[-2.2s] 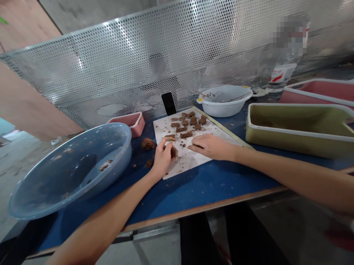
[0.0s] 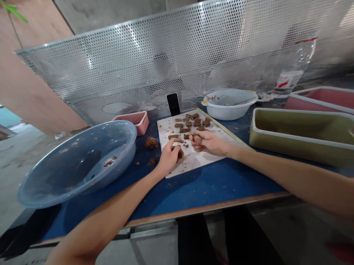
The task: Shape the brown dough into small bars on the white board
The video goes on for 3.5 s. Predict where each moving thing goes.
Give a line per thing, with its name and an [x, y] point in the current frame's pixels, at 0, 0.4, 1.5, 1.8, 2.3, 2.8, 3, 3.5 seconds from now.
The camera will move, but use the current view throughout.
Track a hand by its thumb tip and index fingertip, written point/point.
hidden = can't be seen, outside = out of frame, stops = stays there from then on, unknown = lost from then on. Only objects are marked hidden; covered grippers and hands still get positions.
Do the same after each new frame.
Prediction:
small brown dough piece: [197, 140] [203, 141] [206, 130] [201, 128] [198, 132] [200, 130] [199, 133] [196, 138]
right hand: [189, 137]/[192, 141] [193, 128]/[206, 141] [202, 115]/[205, 130] [196, 130]/[197, 121] [192, 129]/[193, 134] [189, 132]/[199, 136] [190, 133]/[200, 139] [188, 142]/[187, 141]

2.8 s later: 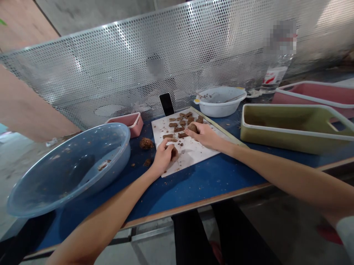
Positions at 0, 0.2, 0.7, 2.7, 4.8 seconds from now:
small brown dough piece: [192, 129] [192, 132] [190, 137] hidden hidden
left hand: [175, 146]/[176, 142] [175, 146]/[176, 142] [176, 146]/[176, 142] [152, 132]/[166, 118] [149, 132]/[154, 121]
right hand: [182, 131]/[192, 134] [183, 132]/[193, 137] [181, 141]/[181, 140] [132, 156]/[132, 120] [134, 142]/[134, 114]

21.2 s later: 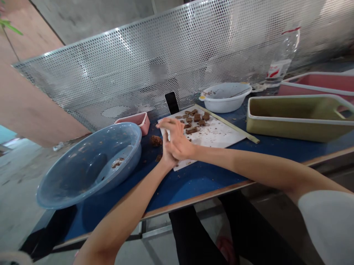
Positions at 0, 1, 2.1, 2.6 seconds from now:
right hand: [163, 147]/[153, 126] [164, 132]/[160, 119] [165, 141]/[163, 128] [165, 140]/[163, 128]

